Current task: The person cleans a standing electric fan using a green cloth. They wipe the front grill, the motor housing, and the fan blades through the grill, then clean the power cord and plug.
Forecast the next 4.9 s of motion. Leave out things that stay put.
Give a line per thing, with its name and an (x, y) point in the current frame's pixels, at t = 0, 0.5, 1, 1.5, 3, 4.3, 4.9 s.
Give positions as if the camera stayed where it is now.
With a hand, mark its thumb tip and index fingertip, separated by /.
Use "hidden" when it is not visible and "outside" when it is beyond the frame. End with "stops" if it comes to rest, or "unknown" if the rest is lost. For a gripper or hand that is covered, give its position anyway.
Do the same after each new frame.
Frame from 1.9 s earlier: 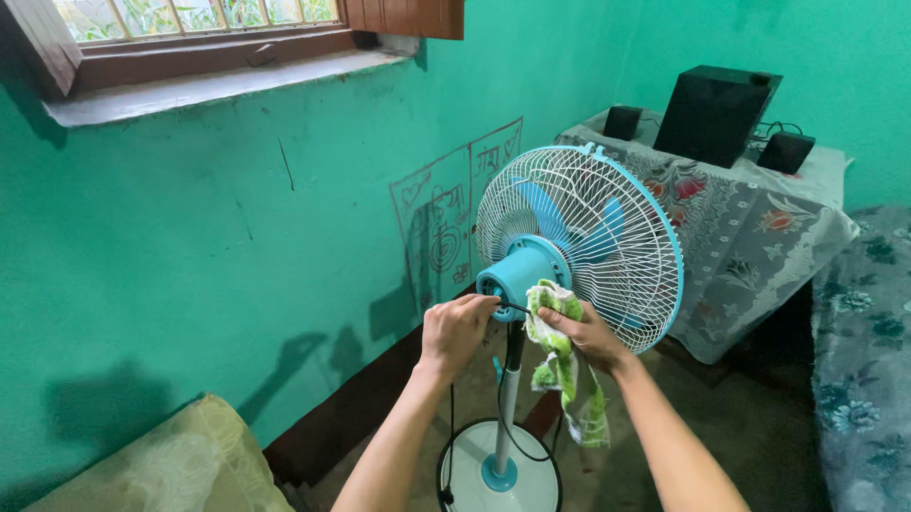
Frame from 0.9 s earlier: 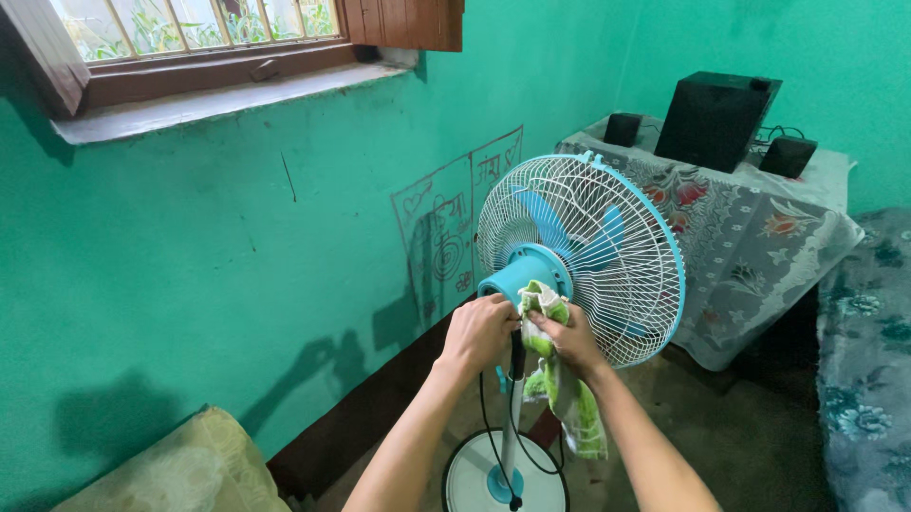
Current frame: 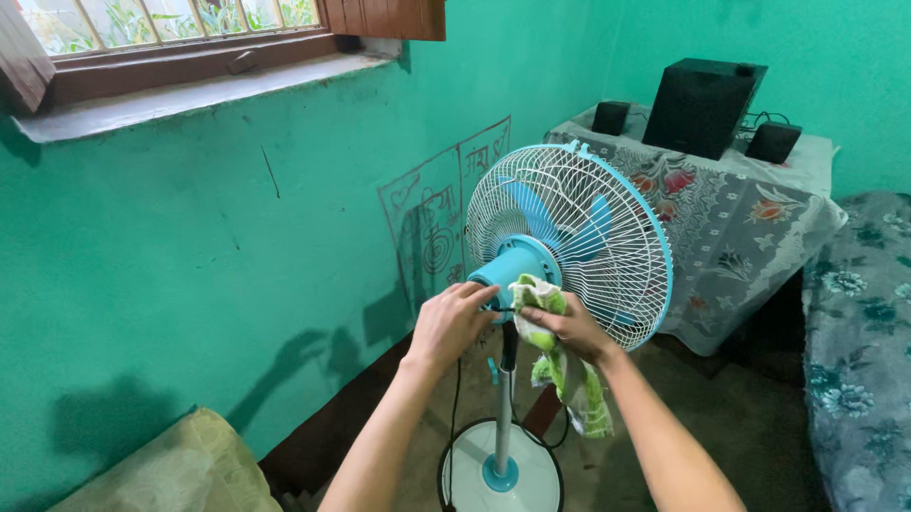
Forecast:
green and white cloth: (564, 360) (551, 357) (554, 342) (547, 354) (572, 357) (550, 351) (544, 352)
black power cord: (503, 310) (503, 310) (504, 301) (502, 340) (507, 303) (489, 402) (458, 389)
left hand: (495, 314)/(495, 290) (495, 305)/(494, 301) (495, 318)/(497, 289) (504, 313)/(512, 308) (494, 316)/(496, 294) (520, 313)/(516, 300) (497, 320)/(502, 300)
right hand: (526, 313)/(519, 307) (520, 314)/(513, 304) (534, 310)/(530, 303) (526, 286)/(520, 280) (535, 309)/(531, 303) (527, 306)/(520, 303) (518, 315)/(515, 309)

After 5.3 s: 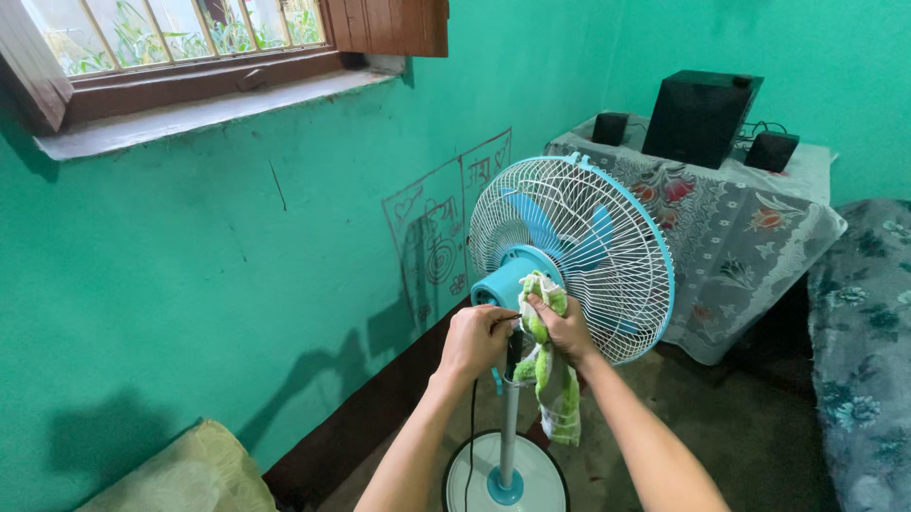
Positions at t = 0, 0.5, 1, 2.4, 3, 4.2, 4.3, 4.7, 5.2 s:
green and white cloth: (548, 358) (564, 357) (559, 357) (548, 354) (537, 356) (534, 354) (531, 355) (522, 349) (506, 364)
black power cord: (473, 398) (467, 395) (476, 397) (471, 384) (485, 398) (467, 400) (466, 401) (453, 404) (458, 408)
left hand: (513, 324)/(514, 311) (507, 320)/(504, 307) (511, 310)/(510, 306) (500, 321)/(500, 313) (518, 310)/(521, 303) (495, 311)/(495, 306) (496, 303)/(494, 299) (478, 307)/(479, 301) (478, 360)/(480, 360)
right hand: (533, 298)/(527, 300) (549, 302)/(540, 296) (538, 321)/(530, 315) (529, 323)/(522, 319) (532, 292)/(527, 285) (520, 309)/(514, 303) (519, 303)/(514, 293) (513, 335)/(511, 327) (506, 376)/(500, 358)

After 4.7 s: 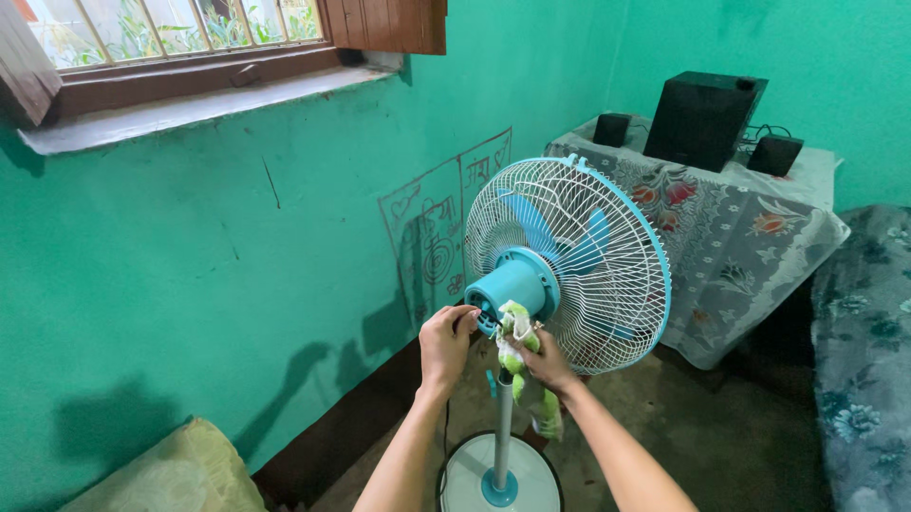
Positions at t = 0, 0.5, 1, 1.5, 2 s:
green and white cloth: (518, 356) (501, 371) (518, 362) (512, 392) (549, 358)
black power cord: (447, 412) (452, 415) (456, 418) (479, 455) (460, 356)
left hand: (472, 314)/(473, 307) (474, 367)/(475, 366) (478, 349)/(476, 346) (493, 388)/(502, 362) (455, 371)/(455, 357)
right hand: (510, 341)/(507, 333) (502, 383)/(495, 365) (521, 364)/(514, 343) (526, 336)/(519, 338) (538, 310)/(538, 301)

